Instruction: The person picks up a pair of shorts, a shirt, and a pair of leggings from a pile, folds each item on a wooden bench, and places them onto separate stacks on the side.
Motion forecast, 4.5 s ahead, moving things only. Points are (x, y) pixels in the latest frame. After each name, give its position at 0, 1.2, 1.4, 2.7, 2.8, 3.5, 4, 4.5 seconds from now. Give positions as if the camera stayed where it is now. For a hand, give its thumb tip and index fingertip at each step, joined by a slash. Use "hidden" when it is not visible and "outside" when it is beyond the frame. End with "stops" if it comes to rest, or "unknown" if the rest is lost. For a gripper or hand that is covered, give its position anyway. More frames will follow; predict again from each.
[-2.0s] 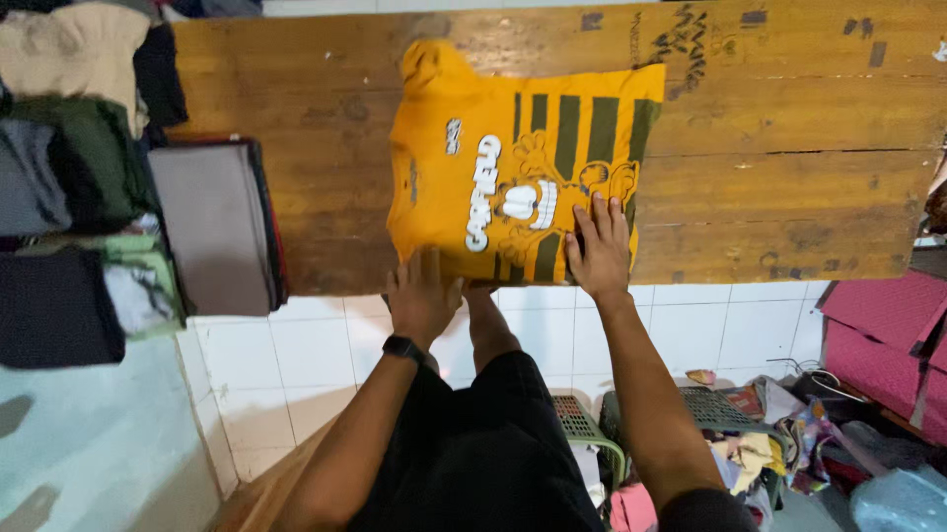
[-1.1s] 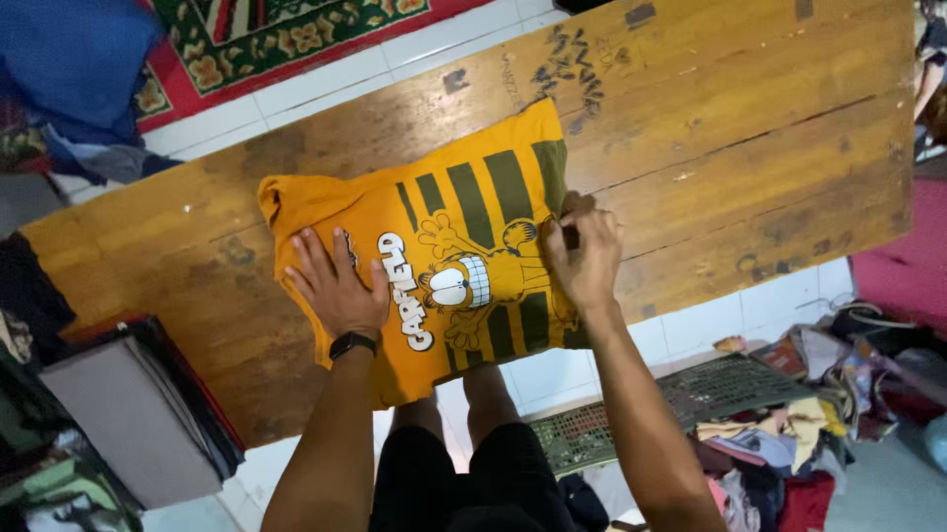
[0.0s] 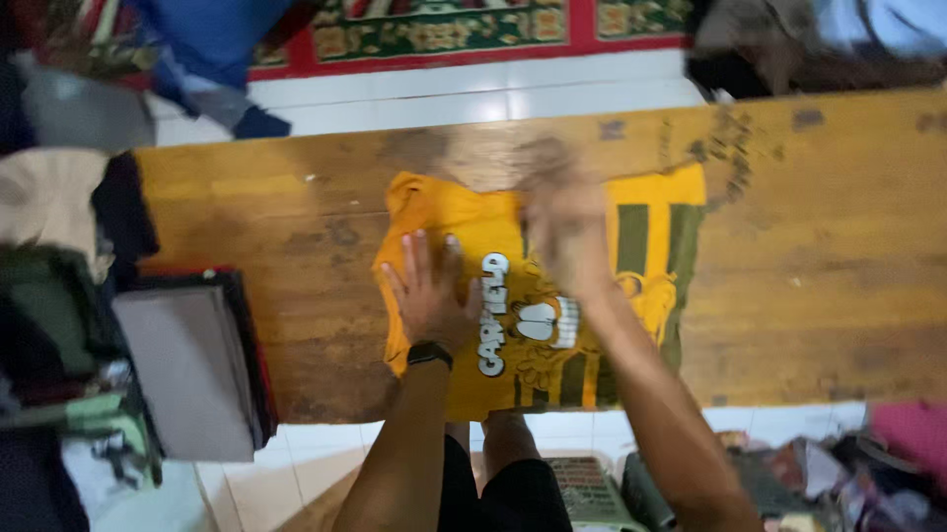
orange Garfield T-shirt: (536, 296) (518, 274) (520, 274) (532, 290) (529, 290) (553, 347) (554, 367) (546, 364)
left hand: (474, 280)/(449, 237) (462, 264)/(435, 221) (463, 265)/(436, 223) (473, 274)/(438, 231) (477, 275)/(443, 231) (498, 382)/(484, 349) (463, 459)/(436, 457) (448, 477)/(429, 471)
right hand: (542, 208)/(536, 193) (440, 140)/(444, 109) (431, 157)/(438, 147) (527, 250)/(537, 197) (639, 194)/(664, 149) (678, 424)/(706, 409) (666, 486)/(670, 473) (672, 474)/(668, 472)

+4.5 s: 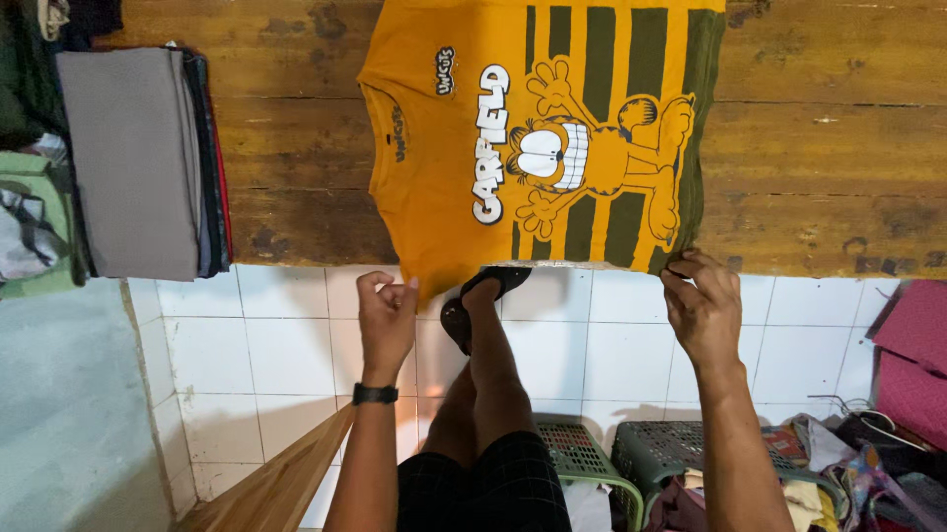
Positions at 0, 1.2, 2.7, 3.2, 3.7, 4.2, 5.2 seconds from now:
orange Garfield T-shirt: (536, 136) (541, 92) (530, 90) (522, 89) (510, 73) (516, 72) (542, 94)
left hand: (414, 280)/(393, 277) (393, 113)/(384, 120) (462, 174)/(424, 130) (455, 171)/(427, 123) (457, 169)/(428, 123) (453, 178)/(414, 140) (449, 171)/(399, 131)
right hand: (667, 283)/(663, 274) (721, 136)/(728, 123) (586, 128)/(603, 93) (466, 87)/(484, 88) (414, 89)/(406, 76) (440, 146)/(428, 118) (630, 139)/(670, 93)

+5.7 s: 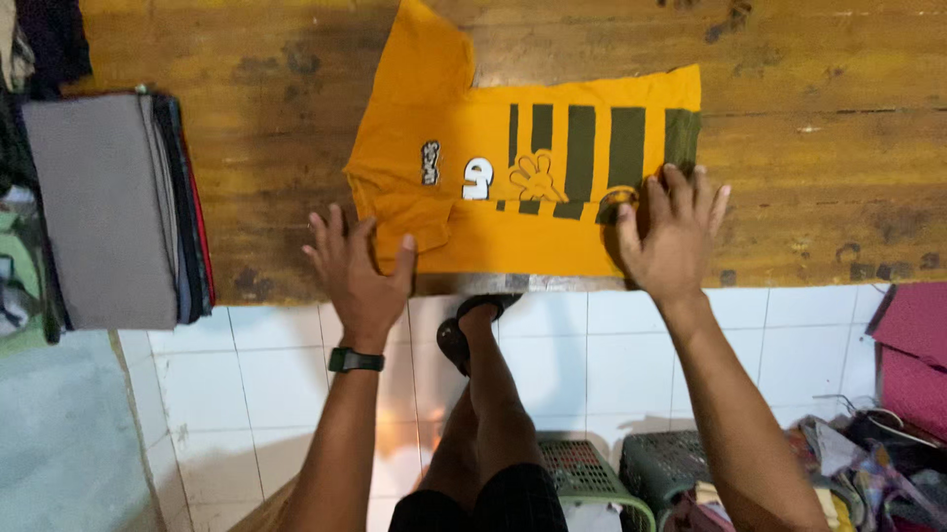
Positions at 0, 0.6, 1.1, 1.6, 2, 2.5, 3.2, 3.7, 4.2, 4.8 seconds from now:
orange Garfield T-shirt: (521, 180) (524, 179) (529, 163) (512, 208) (528, 214) (530, 216) (531, 221) (523, 211) stops
left hand: (409, 242)/(370, 214) (415, 98)/(364, 45) (402, 107)/(393, 81) (377, 248)/(374, 246) (457, 215)/(446, 177) (458, 214)/(450, 166) (459, 217)/(450, 170) (404, 256)/(382, 209) (389, 248)/(383, 238) (431, 213)/(424, 172)
right hand: (628, 210)/(650, 181) (650, 114)/(672, 63) (698, 125)/(698, 110) (665, 245)/(659, 233) (603, 226)/(608, 185) (685, 207)/(667, 187) (714, 201)/(727, 190) (535, 265)/(529, 249) (461, 238)/(455, 229) (492, 232)/(499, 194)

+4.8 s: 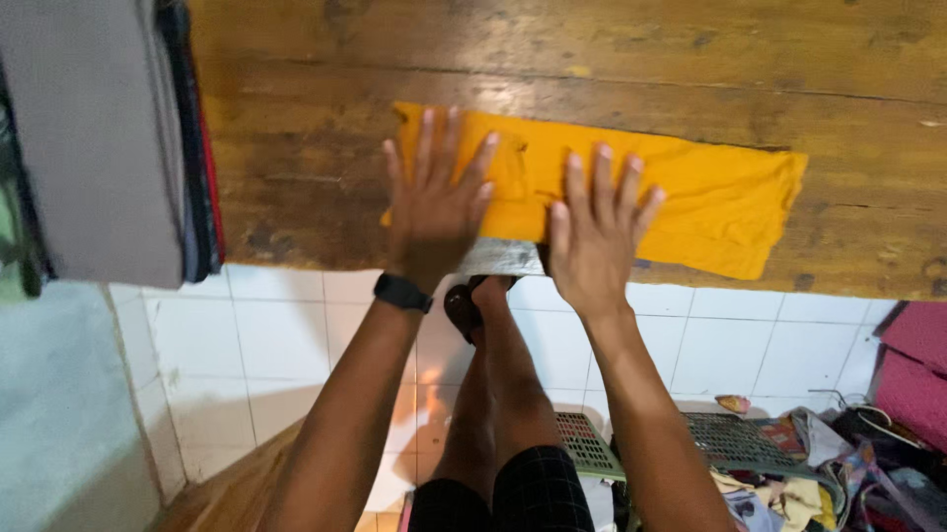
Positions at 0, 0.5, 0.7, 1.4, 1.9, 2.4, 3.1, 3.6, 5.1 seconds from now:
orange Garfield T-shirt: (592, 189) (590, 200) (580, 189) (550, 186) (543, 181) (529, 178) stops
left hand: (490, 178)/(490, 128) (503, 186)/(487, 136) (552, 228)/(592, 205) (522, 264)/(554, 229) (633, 200)/(579, 147) (583, 193)/(551, 159) (554, 202)/(558, 151) (539, 259)/(515, 235) (552, 230)/(576, 197)
right hand: (555, 210)/(569, 165) (720, 231)/(802, 229) (723, 222)/(743, 220) (626, 220)/(633, 187) (642, 214)/(669, 172) (622, 214)/(632, 174) (586, 210)/(611, 155) stops

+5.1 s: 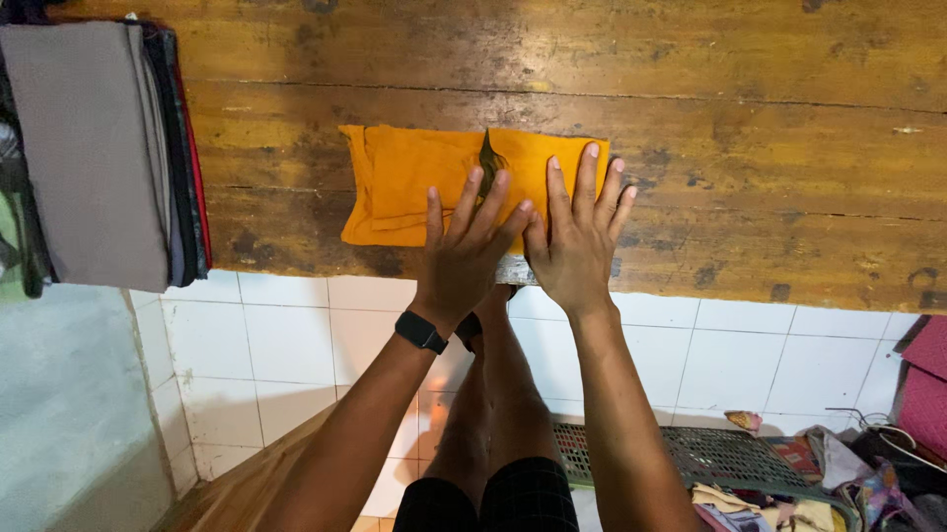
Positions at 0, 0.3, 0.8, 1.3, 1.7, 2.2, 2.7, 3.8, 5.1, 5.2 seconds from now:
orange Garfield T-shirt: (476, 189) (482, 189) (483, 193) (457, 217) (444, 225) (446, 219) (443, 227) hidden outside outside
left hand: (505, 234)/(524, 201) (483, 236)/(499, 200) (491, 245)/(498, 202) (460, 246)/(479, 215) (418, 232)/(421, 217) (435, 237)/(402, 192) (428, 245)/(391, 206) unknown
right hand: (532, 211)/(556, 163) (537, 213)/(559, 162) (580, 212)/(607, 201) (485, 253)/(504, 229) (462, 230)/(461, 190) (443, 228)/(447, 181) (468, 228)/(486, 212) unknown

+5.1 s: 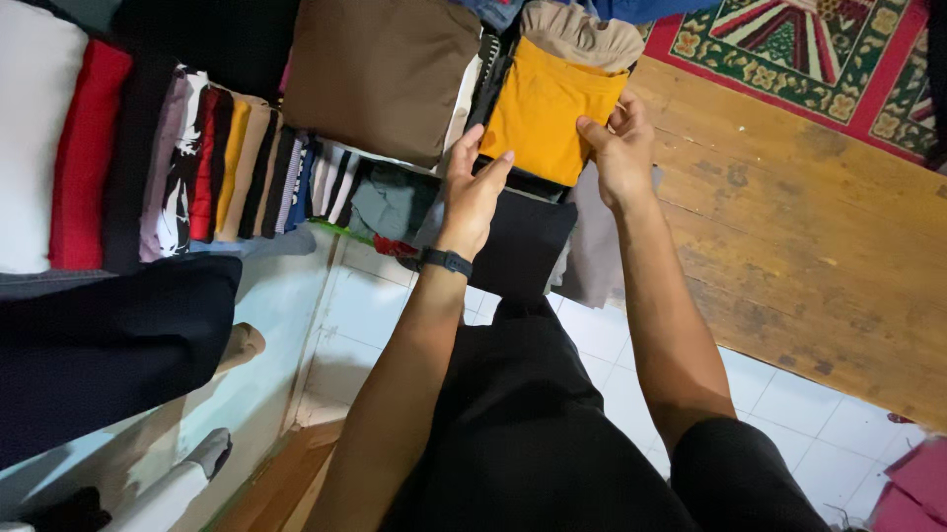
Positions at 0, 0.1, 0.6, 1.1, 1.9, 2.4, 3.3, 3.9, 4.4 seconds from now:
orange Garfield T-shirt: (550, 112) (549, 110) (545, 103) (543, 99) (575, 166) (575, 166) (575, 166) hidden hidden
left hand: (504, 158)/(480, 129) (507, 161)/(483, 131) (515, 204)/(502, 170) (520, 235)/(514, 198) (520, 282)/(533, 253) (573, 379)/(583, 373) (696, 442)/(706, 429) (879, 488)/(915, 472) outside
right hand: (583, 120)/(600, 85) (582, 121)/(605, 83) (505, 121)/(510, 76) (506, 127)/(517, 79) (645, 367)/(664, 347) (649, 487)/(667, 476) outside outside outside

